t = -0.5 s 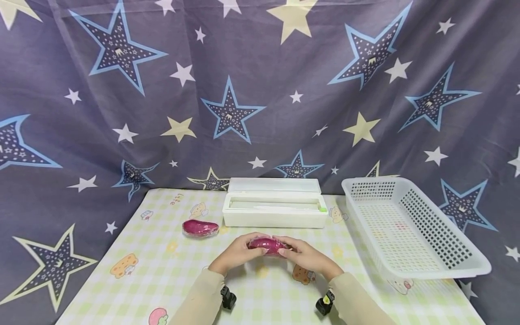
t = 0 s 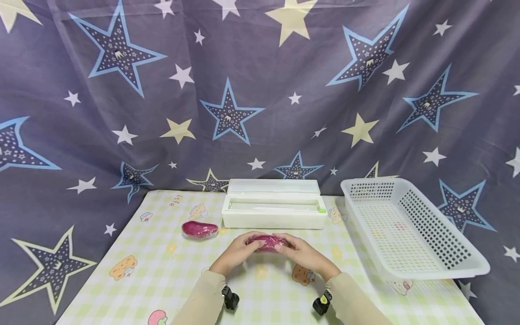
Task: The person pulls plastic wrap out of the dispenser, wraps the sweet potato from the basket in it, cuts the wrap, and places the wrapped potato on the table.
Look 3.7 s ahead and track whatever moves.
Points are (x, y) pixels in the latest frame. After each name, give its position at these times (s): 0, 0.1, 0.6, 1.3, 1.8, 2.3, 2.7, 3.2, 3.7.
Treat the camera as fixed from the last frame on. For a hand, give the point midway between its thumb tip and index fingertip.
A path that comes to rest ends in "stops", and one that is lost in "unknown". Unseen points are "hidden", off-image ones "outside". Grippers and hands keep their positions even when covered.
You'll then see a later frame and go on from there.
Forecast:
plastic-wrapped purple sweet potato: (268, 243) (269, 243) (267, 239) (252, 236) (234, 241) (213, 245) (200, 245) (193, 243) hidden
left hand: (259, 237) (259, 236) (255, 237) (236, 235) (217, 240) (197, 242) (186, 243) (178, 241) unknown
right hand: (268, 239) (267, 239) (267, 238) (262, 238) (242, 240) (222, 246) (212, 247) (204, 246) unknown

